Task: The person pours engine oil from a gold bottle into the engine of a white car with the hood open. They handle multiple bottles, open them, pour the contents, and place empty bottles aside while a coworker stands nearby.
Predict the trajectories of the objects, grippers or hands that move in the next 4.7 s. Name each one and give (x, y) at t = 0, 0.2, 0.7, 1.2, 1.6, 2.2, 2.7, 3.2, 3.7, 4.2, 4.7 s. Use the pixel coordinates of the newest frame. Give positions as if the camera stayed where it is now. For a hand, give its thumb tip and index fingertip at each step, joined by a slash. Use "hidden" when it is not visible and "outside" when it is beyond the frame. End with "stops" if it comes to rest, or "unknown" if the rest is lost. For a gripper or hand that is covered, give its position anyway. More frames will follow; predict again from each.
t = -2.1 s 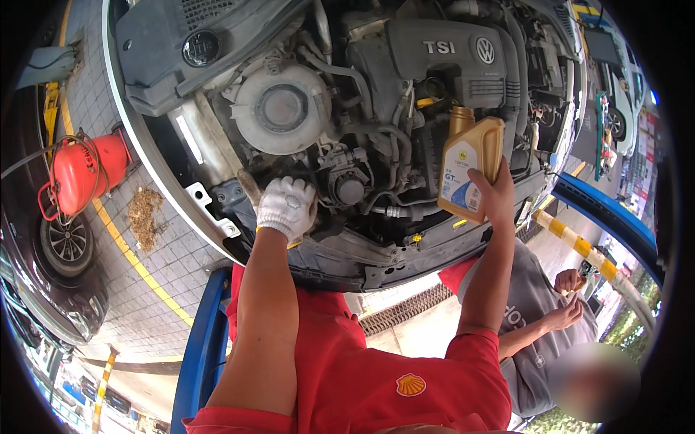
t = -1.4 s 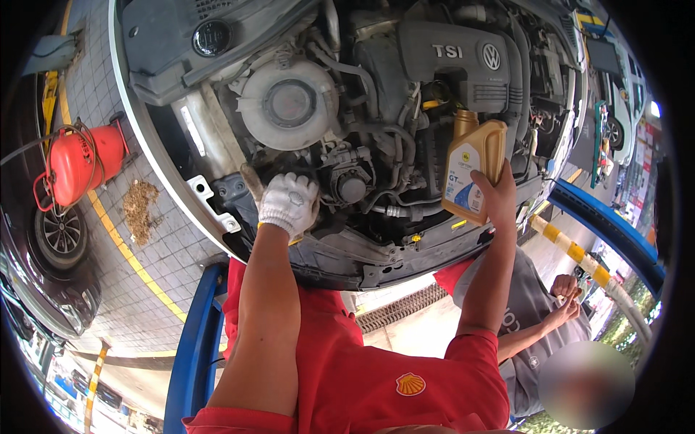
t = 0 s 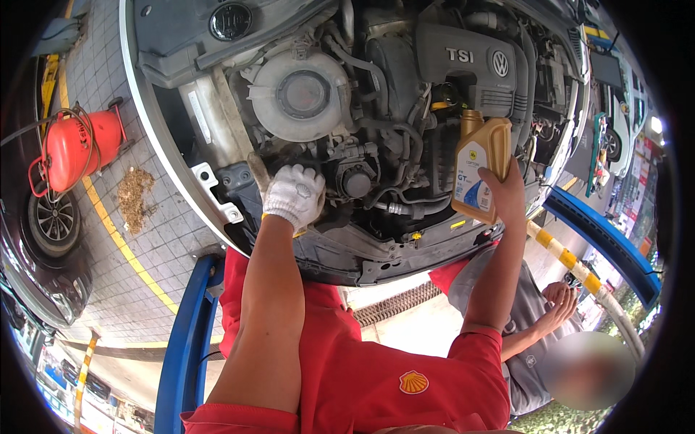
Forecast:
gold oil bottle: (481, 166) (482, 166) (481, 165) (481, 164) (480, 160) (481, 147) (482, 111) (481, 105) (481, 108) (487, 123) (496, 172)
left hand: (320, 194)/(312, 188) (320, 194)/(311, 187) (321, 195)/(313, 187) (321, 196)/(312, 187) (321, 195)/(312, 187) (322, 195)/(314, 187) (323, 195)/(316, 188) (326, 193)/(317, 186) (323, 191)/(317, 186) (321, 192)/(314, 185) (319, 180)/(313, 175)
right hand: (483, 170)/(496, 158) (484, 169)/(497, 160) (484, 168)/(496, 160) (483, 167)/(495, 158) (482, 162)/(494, 153) (480, 149)/(496, 142) (499, 136)/(499, 101) (511, 125)/(494, 87) (510, 128)/(496, 88) (499, 147)/(507, 113) (490, 173)/(511, 166)

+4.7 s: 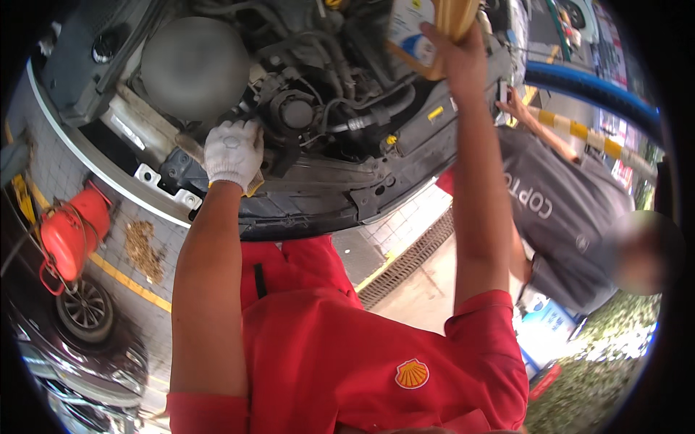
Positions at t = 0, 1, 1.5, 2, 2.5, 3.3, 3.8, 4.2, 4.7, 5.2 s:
gold oil bottle: (430, 28) (368, 261) (486, 356) (501, 375) (520, 357) (554, 219) (574, 160) (587, 135) (584, 101) (555, 88)
dirty work glove with yellow cuff: (192, 150) (299, 284) (367, 286) (421, 321) (471, 329) (509, 213) (542, 166) (555, 145) (557, 119) (551, 115)
left hand: (260, 130)/(253, 129) (320, 246)/(300, 214) (404, 258)/(397, 223) (455, 307)/(444, 292) (491, 323)/(487, 310) (519, 209)/(517, 195) (548, 158)/(544, 143) (559, 133)/(553, 120) (560, 104)/(550, 90) (548, 97)/(540, 92)
right hand: (422, 30)/(445, 17) (350, 235)/(353, 214) (352, 319)/(344, 308) (400, 313)/(395, 283) (443, 309)/(447, 298) (436, 268)/(434, 267) (516, 190)/(514, 190) (550, 139)/(549, 137) (550, 118)/(547, 117) (555, 44)/(553, 44)

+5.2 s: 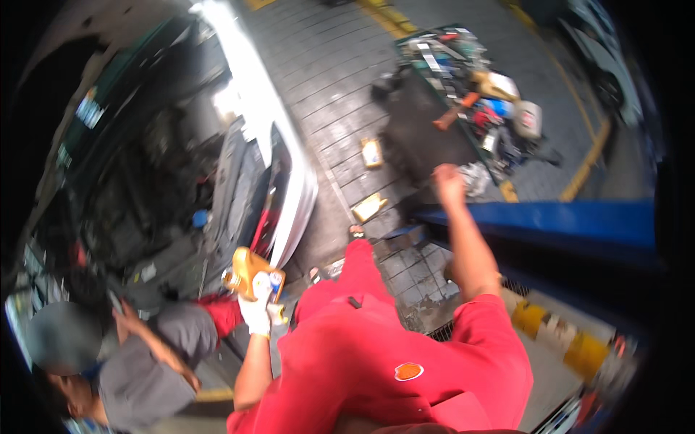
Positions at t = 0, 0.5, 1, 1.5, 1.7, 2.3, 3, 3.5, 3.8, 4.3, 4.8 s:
gold oil bottle: (256, 276) (234, 276) (234, 219) (234, 207) (233, 204) (240, 208) (82, 291) stops
gold oil bottle: (496, 86) (510, 96) (510, 97) (512, 87) (515, 84) (497, 54) (252, 231) (239, 326) (239, 382) (236, 424) (189, 422)
gold bottle cap: hidden hidden hidden hidden hidden hidden (307, 265) (246, 286) hidden hidden hidden
dirty work glove with yellow cuff: (277, 314) (265, 283) (257, 223) (255, 224) (255, 220) (254, 242) (231, 300) (275, 361) (280, 402) (247, 418) (227, 426)
left hand: (269, 287)/(249, 278) (248, 260)/(228, 260) (246, 204)/(241, 205) (246, 200)/(226, 202) (241, 201)/(224, 202) (237, 229)/(238, 227) (194, 276)/(206, 260) (251, 343)/(239, 328) (256, 396)/(249, 389) (248, 428)/(250, 427) (209, 425)/(216, 417)
right hand: (444, 171)/(441, 173) (501, 90)/(495, 94) (502, 101)/(503, 90) (502, 80)/(507, 74) (507, 77)/(511, 78) (509, 67)/(501, 66) (280, 228)/(282, 212) (225, 282)/(234, 283) (215, 344)/(225, 345) (217, 398)/(221, 397) (182, 419)/(181, 418)

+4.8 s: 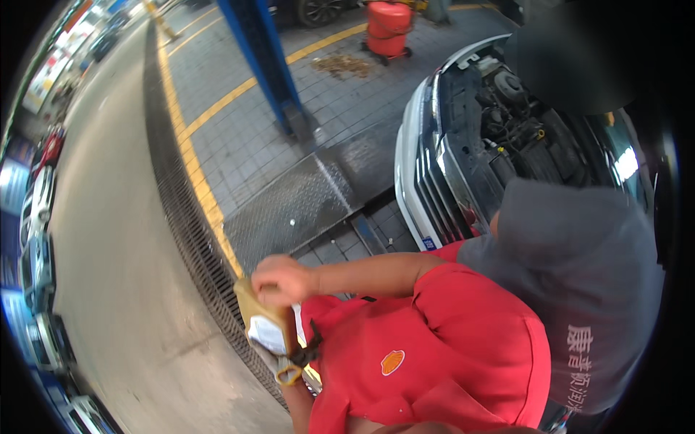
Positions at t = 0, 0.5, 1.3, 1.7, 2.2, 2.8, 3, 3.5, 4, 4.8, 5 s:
gold oil bottle: (266, 317) (277, 129) (394, 42) (467, 61) (494, 78) (488, 89) (481, 89) (478, 99) (476, 97) stops
gold bottle cap: hidden hidden hidden (496, 77) (507, 91) hidden hidden hidden hidden hidden hidden
dirty work glove with yellow cuff: (287, 372) (245, 175) (354, 38) (422, 46) (458, 55) (450, 76) hidden hidden hidden hidden hidden
left hand: (258, 335)/(261, 320) (255, 148)/(258, 144) (375, 36)/(375, 26) (450, 42)/(452, 60) (482, 64)/(489, 79) (476, 87)/(475, 102) (462, 90)/(472, 99) (469, 96)/(485, 105) (468, 93)/(482, 104) stops
right hand: (261, 295)/(262, 289) (314, 102)/(314, 118) (424, 52)/(417, 56) (492, 73)/(492, 80) (513, 88)/(511, 102) (497, 70)/(506, 80) (480, 79)/(490, 86) (476, 92)/(484, 103) (477, 94)/(482, 105) (472, 92)/(477, 99) (468, 92)/(473, 102)

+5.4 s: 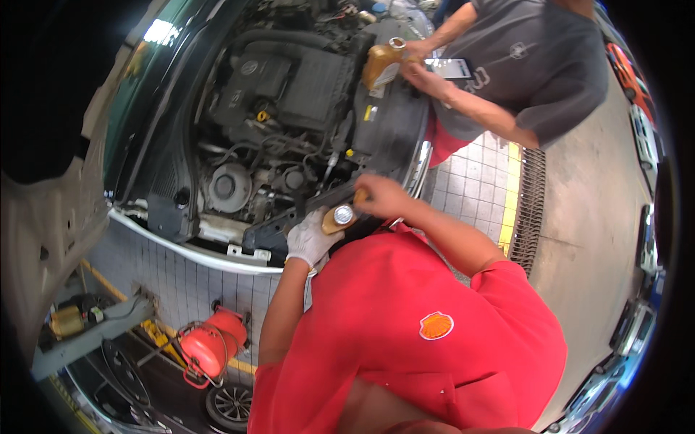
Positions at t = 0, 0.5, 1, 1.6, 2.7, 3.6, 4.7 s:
gold bottle cap: (361, 196) (395, 166) stops
right hand: (359, 204)/(360, 190) (391, 180)/(401, 156) (348, 232)/(342, 222) (348, 231)/(347, 223) (347, 218)/(349, 212) (337, 221)/(340, 216) (343, 213)/(348, 209)

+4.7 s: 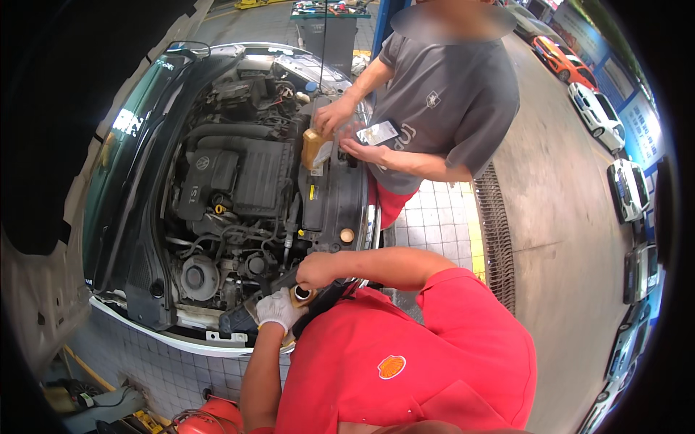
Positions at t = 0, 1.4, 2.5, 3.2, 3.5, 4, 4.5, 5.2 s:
gold oil bottle: (302, 295) (301, 295) (304, 345) (256, 262) (268, 245) (272, 214) (257, 201) (250, 198)
dirty work glove with yellow cuff: hidden (256, 306) (275, 356) (278, 327) (281, 318) (256, 318) (240, 318) (243, 317)
left hand: (308, 310)/(284, 296) (306, 309)/(285, 294) (292, 327)/(292, 289) (244, 299)/(250, 272) (265, 280)/(269, 257) (247, 277)/(242, 274) (257, 282)/(255, 287) (259, 282)/(258, 288)
right hand: (304, 287)/(309, 283) (367, 291)/(358, 270) (328, 322)/(273, 329) (279, 313)/(267, 257) (274, 276)/(272, 232) (282, 238)/(279, 207) (262, 218)/(261, 196) (255, 206)/(254, 192)

